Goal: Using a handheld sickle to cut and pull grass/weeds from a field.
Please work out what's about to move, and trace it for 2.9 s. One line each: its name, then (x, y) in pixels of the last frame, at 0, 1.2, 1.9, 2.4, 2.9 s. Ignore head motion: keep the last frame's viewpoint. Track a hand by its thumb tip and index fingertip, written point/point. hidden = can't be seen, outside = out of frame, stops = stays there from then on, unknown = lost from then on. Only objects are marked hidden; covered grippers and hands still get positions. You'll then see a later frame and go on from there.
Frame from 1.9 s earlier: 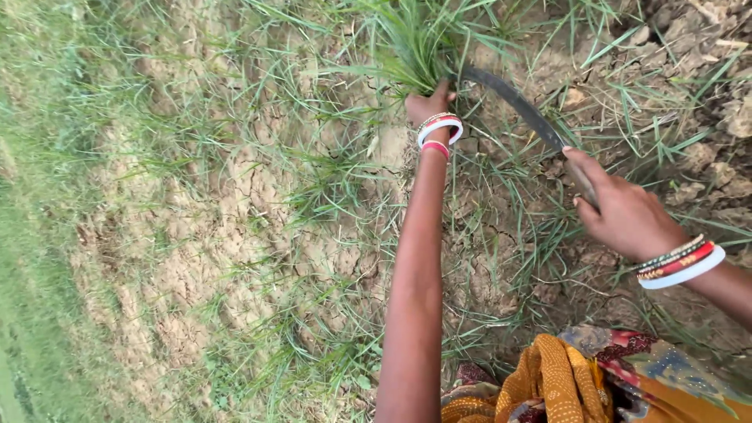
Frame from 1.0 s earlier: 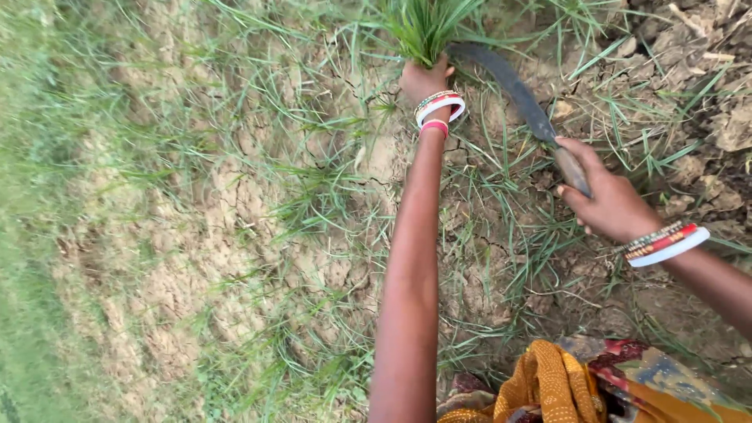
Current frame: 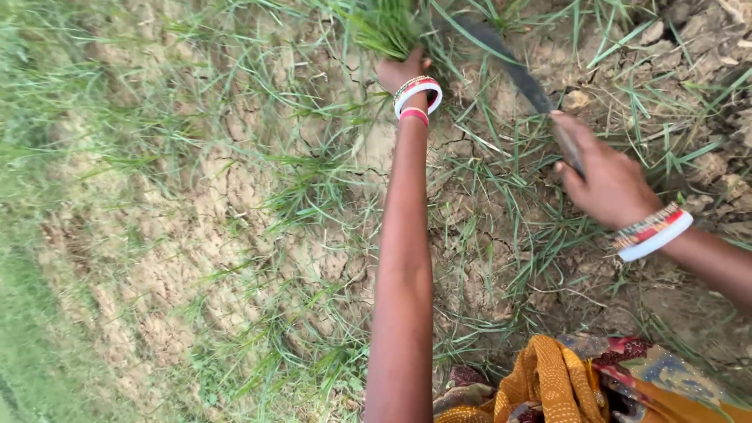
curved sickle with wooden handle: (531, 90) (560, 122) (604, 114) (606, 157) (699, 85)
bunch of long green grass: (388, 29) (325, 51) (486, 2) (477, 1) outside
left hand: (418, 42)/(412, 44) (365, 60)/(350, 58) (513, 26)/(498, 27) (492, 23)/(481, 29) (583, 10)/(568, 11)
right hand: (560, 166)/(561, 109) (596, 213)/(597, 155) (611, 203)/(627, 149) (629, 254)/(639, 192) (696, 195)/(734, 132)

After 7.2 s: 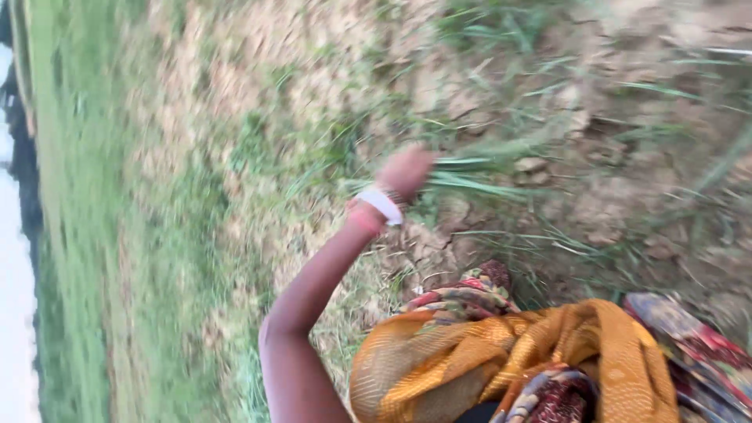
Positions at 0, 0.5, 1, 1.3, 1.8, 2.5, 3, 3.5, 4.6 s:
curved sickle with wooden handle: hidden hidden hidden (542, 189) (532, 214) (524, 229) (556, 221) (499, 217) (490, 198)
bunch of long green grass: (452, 174) (224, 397) hidden hidden hidden hidden hidden hidden hidden
left hand: (418, 180)/(424, 172) (203, 384)/(204, 386) (301, 215)/(298, 212) (446, 235)/(438, 235) (449, 209)/(443, 201) (459, 204)/(455, 213) (439, 208)/(436, 225) (438, 199)/(435, 201) (378, 240)/(384, 245)

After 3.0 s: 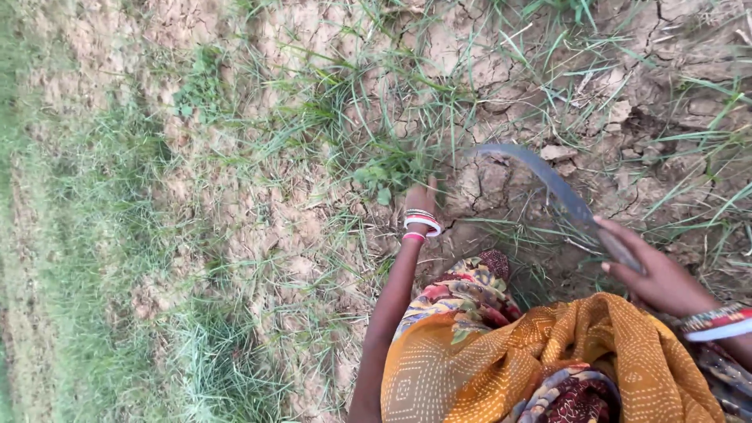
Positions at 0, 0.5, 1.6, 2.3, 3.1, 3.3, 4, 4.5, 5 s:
curved sickle with wooden handle: (570, 200) (507, 191) (506, 171) (506, 182) (497, 185) (496, 194) (501, 236) (511, 196) (505, 182)
bunch of grass and leafy weeds: (394, 168) (394, 168) (394, 168) (402, 169) (409, 148) (409, 161) (406, 180) (323, 208) (434, 194)
left hand: (434, 177)/(427, 194) (433, 168)/(427, 169) (364, 205)/(371, 211) (433, 187)/(406, 180) (423, 163)/(409, 153) (421, 167)/(418, 163) (402, 179)/(409, 176) (345, 205)/(340, 201) (428, 187)/(430, 175)
right hand: (598, 269)/(597, 222) (541, 244)/(532, 206) (546, 231)/(539, 189) (545, 244)/(540, 200) (520, 246)/(524, 204) (520, 250)/(523, 210) (541, 289)/(535, 249) (536, 255)/(536, 213) (531, 245)/(534, 202)

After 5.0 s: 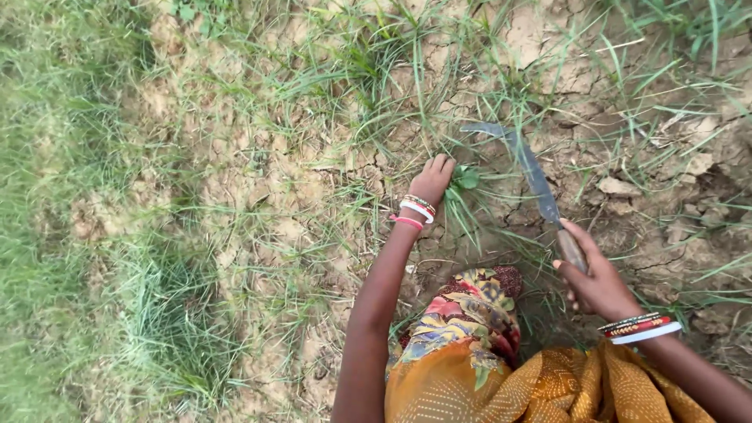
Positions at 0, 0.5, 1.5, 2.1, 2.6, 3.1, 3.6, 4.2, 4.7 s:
curved sickle with wooden handle: (542, 192) (502, 162) (482, 171) (441, 160) (417, 160) (459, 166) (407, 182) (444, 197) (393, 201)
bunch of grass and leafy weeds: (459, 184) (392, 121) (439, 110) (343, 121) (384, 99) (309, 164) (370, 123) (284, 186) (341, 149)
left hand: (446, 175)/(453, 162) (412, 138)/(407, 138) (428, 124)/(423, 111) (366, 132)/(354, 129) (379, 118)/(374, 114) (358, 134)/(346, 126) (377, 142)/(359, 136) (307, 181)/(305, 182) (355, 169)/(340, 170)
right hand: (553, 264)/(565, 221) (514, 232)/(526, 191) (495, 236)/(505, 198) (456, 217)/(463, 178) (437, 219)/(437, 181) (474, 234)/(481, 193) (430, 235)/(430, 200) (468, 263)/(467, 221) (432, 251)/(422, 215)

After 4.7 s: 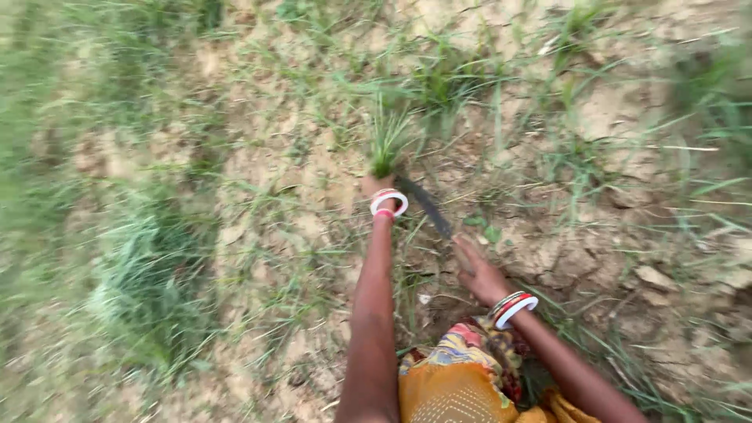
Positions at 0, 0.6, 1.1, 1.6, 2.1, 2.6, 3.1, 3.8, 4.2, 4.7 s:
curved sickle with wooden handle: (434, 215) (496, 218) (463, 231) (688, 234) (638, 233) (622, 233) (621, 242) (625, 222) (609, 240) (647, 158)
bunch of grass and leafy weeds: (384, 150) (366, 164) (374, 156) (626, 149) (625, 132) (667, 150) (648, 140) (622, 111) (651, 117) (571, 71)
left hand: (394, 174)/(378, 170) (389, 172)/(377, 173) (391, 170)/(381, 168) (619, 173)/(612, 163) (628, 155)/(616, 144) (618, 158)/(623, 151) (609, 153)/(609, 144) (618, 144)/(601, 134) (605, 132)/(602, 123) (583, 99)/(557, 96)
right hand: (460, 276)/(458, 237) (507, 294)/(516, 252) (483, 295)/(489, 257) (641, 296)/(672, 282) (599, 296)/(626, 280) (601, 288)/(627, 267) (594, 309)/(616, 291) (608, 284)/(630, 263) (597, 299)/(622, 274) (629, 217)/(647, 198)

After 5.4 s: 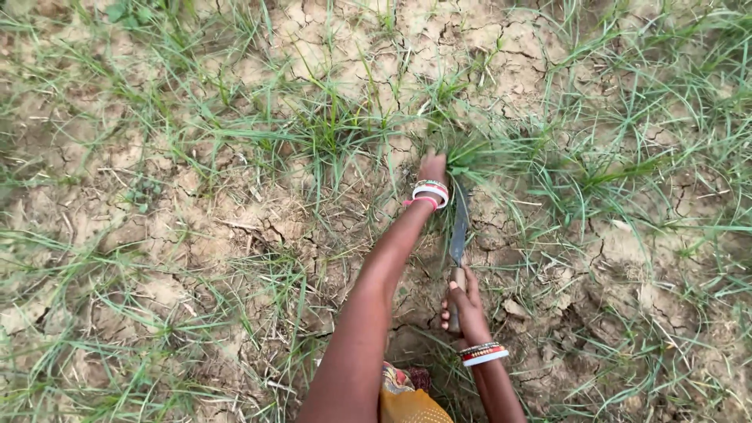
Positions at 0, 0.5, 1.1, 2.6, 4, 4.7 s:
curved sickle with wooden handle: (458, 237) (451, 229) (442, 248) (455, 184) (492, 180) (447, 163)
bunch of grass and leafy weeds: (466, 157) (402, 136) (447, 157) (430, 101) (410, 61) (457, 95)
left hand: (438, 168)/(442, 162) (406, 158)/(395, 156) (420, 166)/(421, 160) (431, 125)/(416, 115) (424, 81)/(406, 77) (433, 106)/(430, 95)
right hand: (453, 287)/(463, 267) (449, 281)/(458, 260) (440, 302)/(451, 277) (445, 228)/(455, 211) (478, 229)/(493, 207) (444, 206)/(452, 189)

